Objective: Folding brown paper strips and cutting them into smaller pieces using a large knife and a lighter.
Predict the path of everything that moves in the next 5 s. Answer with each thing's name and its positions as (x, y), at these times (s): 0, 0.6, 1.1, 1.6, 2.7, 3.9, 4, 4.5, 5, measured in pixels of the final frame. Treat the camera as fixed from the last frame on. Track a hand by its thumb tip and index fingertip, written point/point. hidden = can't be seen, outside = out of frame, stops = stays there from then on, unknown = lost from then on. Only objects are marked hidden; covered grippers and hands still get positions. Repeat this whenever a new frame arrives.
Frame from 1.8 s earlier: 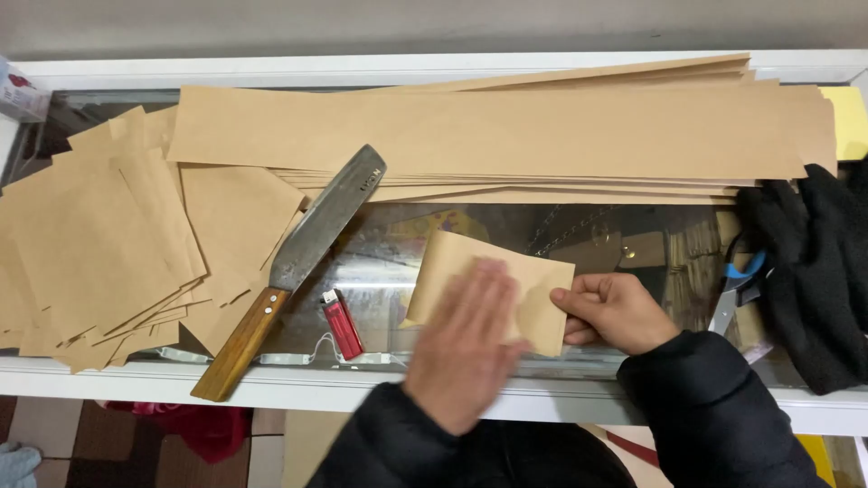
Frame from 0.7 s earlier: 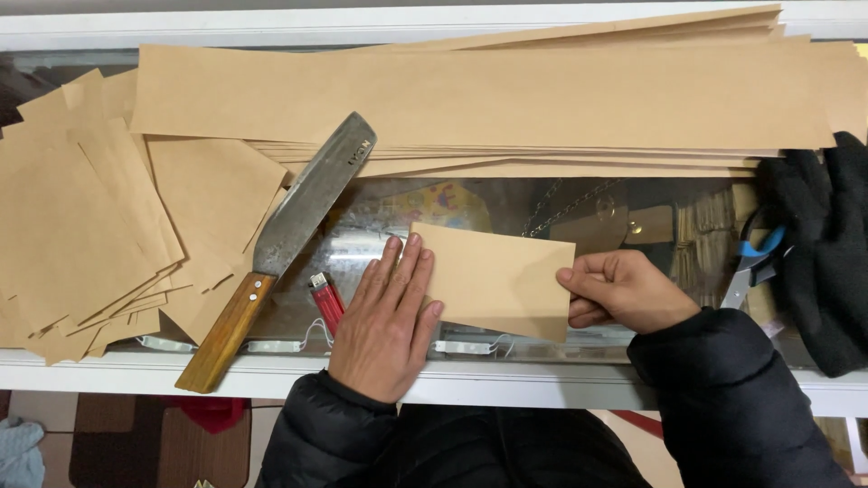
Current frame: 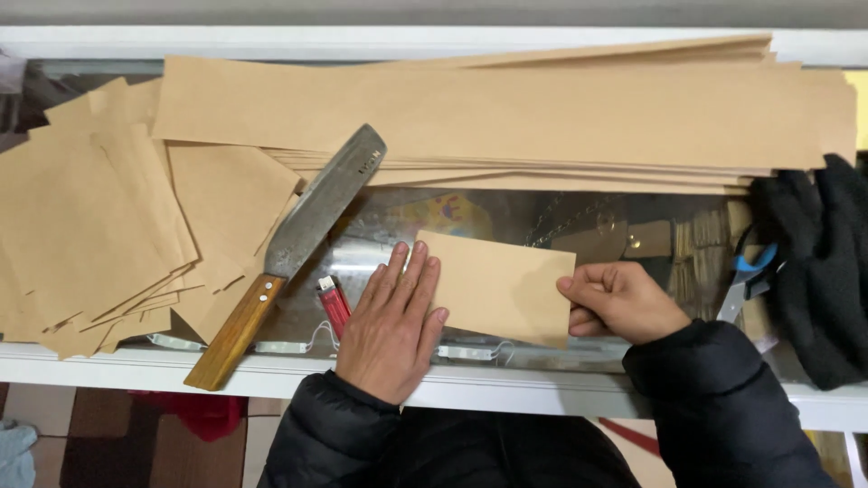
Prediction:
red lighter: (334, 305) (334, 305) (333, 309) (407, 292) (444, 263) (417, 222) (392, 249) (357, 292) (357, 292)
small folded brown paper: (496, 287) (511, 290) (519, 289) (525, 286) (525, 285) (523, 288) (523, 287) (501, 287) (499, 299)
left hand: (444, 310)/(435, 257) (485, 321)/(464, 263) (356, 309)/(314, 284) (429, 303)/(423, 276) (448, 275)/(444, 265) (419, 234)/(417, 187) (399, 260)/(392, 215) (449, 308)/(420, 306) (464, 291)/(431, 285)
right hand: (559, 281)/(571, 303) (496, 293)/(489, 265) (477, 293)/(474, 252) (468, 304)/(474, 255) (468, 308)/(472, 260) (474, 309)/(474, 257) (491, 296)/(492, 252) (517, 307)/(549, 239) (496, 319)/(537, 250)

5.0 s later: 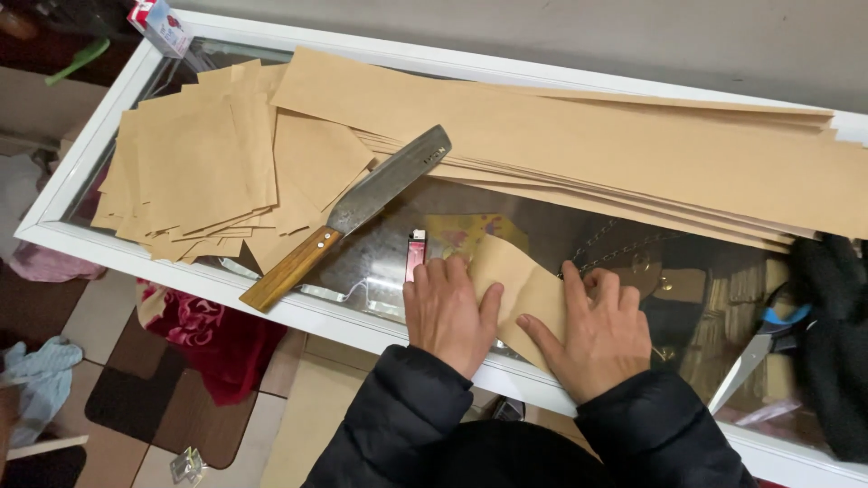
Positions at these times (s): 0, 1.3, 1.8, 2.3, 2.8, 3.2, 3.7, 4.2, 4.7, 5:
large knife with wooden handle: (349, 216) (349, 216) (356, 223) (417, 262) (423, 269) (424, 269) (468, 260) (475, 253) (466, 271) (487, 282)
small folded brown paper: (526, 301) (506, 319) (586, 286) (632, 278) (636, 276) (632, 274) (570, 287) (566, 301) (608, 308) (616, 316)
left hand: (496, 286)/(466, 274) (471, 274)/(469, 262) (339, 263)/(320, 225) (387, 292)/(374, 262) (398, 299)/(381, 267) (398, 301)/(381, 270) (447, 297)/(427, 262) (458, 285)/(439, 249) (431, 309)/(414, 267) (456, 323)/(434, 281)
right hand: (520, 318)/(571, 265) (521, 334)/(524, 341) (595, 298)/(571, 308) (636, 286)/(615, 294) (639, 285)/(617, 294) (639, 283)/(615, 291) (576, 306)/(565, 311) (571, 316)/(565, 321) (622, 322)/(613, 333) (625, 328)/(618, 340)

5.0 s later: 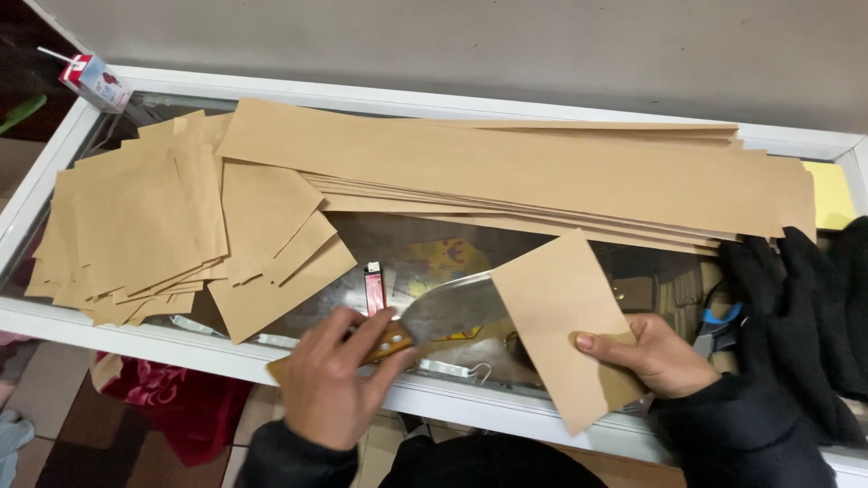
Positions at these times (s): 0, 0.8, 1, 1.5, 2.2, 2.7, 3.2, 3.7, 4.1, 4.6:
large knife with wooden handle: (434, 314) (474, 343) (509, 332) (413, 278) (285, 321) (285, 321) (285, 321) (375, 309) (159, 251) (188, 181)
small folded brown paper: (570, 329) (582, 354) (574, 357) (562, 367) (462, 284) (146, 240) (129, 225) stops
left hand: (414, 356)/(388, 316) (429, 368)/(407, 329) (464, 362)/(440, 321) (383, 327)/(349, 285) (355, 333)/(333, 279) (115, 292)/(57, 253) (316, 339)/(306, 306) (362, 356)/(356, 328) (173, 303)/(144, 280) (224, 273)/(200, 249)
right hand: (578, 341)/(575, 353) (602, 366)/(595, 374) (591, 369)/(587, 379) (576, 376)/(571, 387) (467, 303)/(449, 318) (395, 309)/(382, 300) (482, 321)/(468, 311) (596, 258)/(583, 255) (449, 210)/(455, 163) (459, 197)/(469, 197)

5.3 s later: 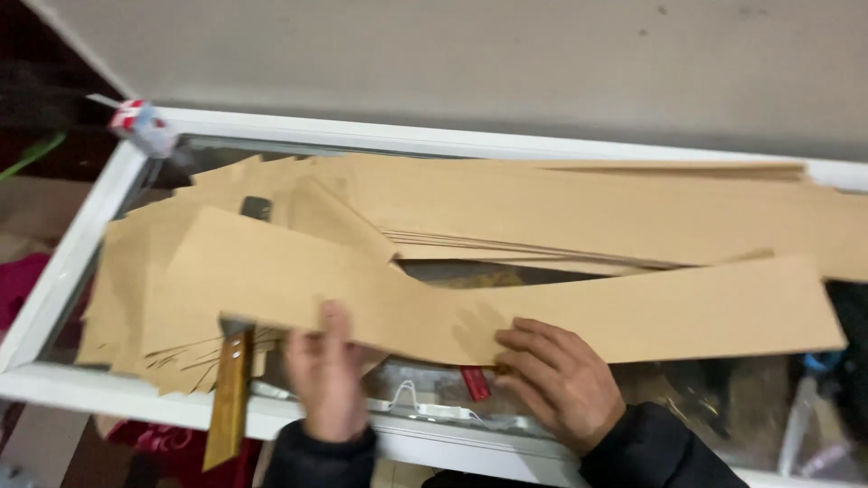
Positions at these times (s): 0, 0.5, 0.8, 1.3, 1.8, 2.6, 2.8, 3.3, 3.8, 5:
long brown paper strip: (488, 323) (399, 314) (397, 327) (431, 369) (557, 332) (551, 357) (550, 357) (548, 358) (654, 371) (708, 384)
left hand: (331, 308)/(327, 294) (259, 319)/(271, 320) (251, 331)/(267, 386) (314, 394)/(303, 358) (567, 380)/(600, 322) (655, 412)/(649, 360) (656, 412)/(651, 362) (660, 416)/(653, 364) (625, 387)/(615, 332) (555, 392)/(564, 352)
right hand: (499, 381)/(497, 360) (710, 403)/(788, 386) (694, 358)/(761, 347) (682, 360)/(736, 309) (727, 361)/(710, 359) (707, 389)/(711, 399) (709, 388)/(708, 400) (711, 390)/(710, 402) (821, 400)/(813, 411) (563, 383)/(553, 346)

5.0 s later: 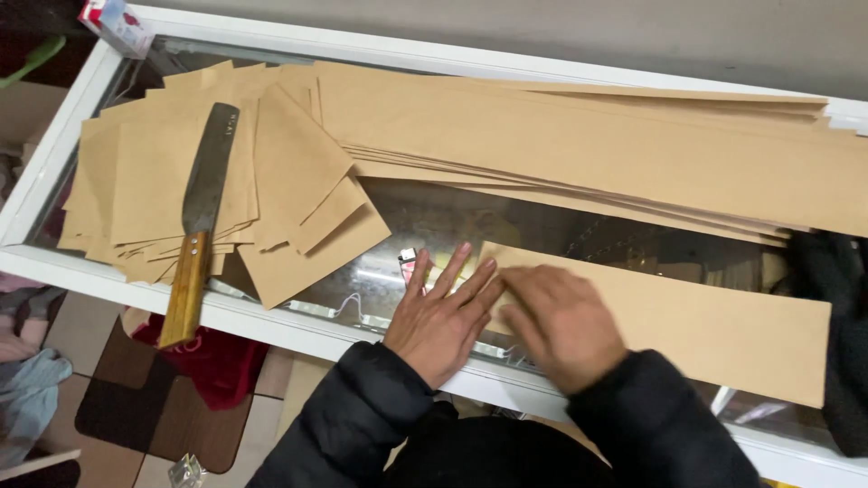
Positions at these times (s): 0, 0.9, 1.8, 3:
red lighter: (410, 268) (420, 263) (481, 219) (402, 286)
left hand: (490, 316)/(506, 279) (423, 272)/(414, 264) (477, 228)/(482, 215) (406, 296)/(399, 254)
right hand: (502, 309)/(500, 275) (495, 309)/(500, 269) (489, 307)/(494, 276) (564, 294)/(584, 237)

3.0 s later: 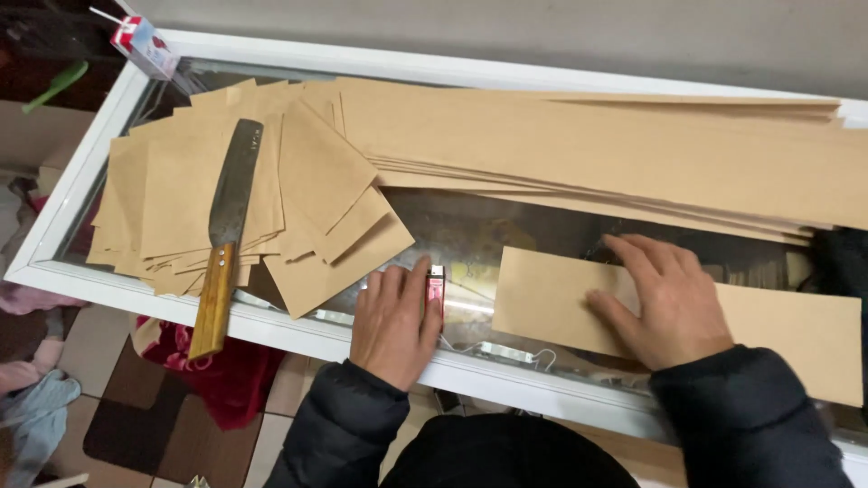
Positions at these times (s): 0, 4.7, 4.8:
red lighter: (435, 289) (534, 289) (534, 289)
long brown paper strip: (671, 319) (803, 197) (853, 194)
left hand: (435, 300)/(426, 259) (767, 170)/(751, 180) (804, 158)/(795, 171)

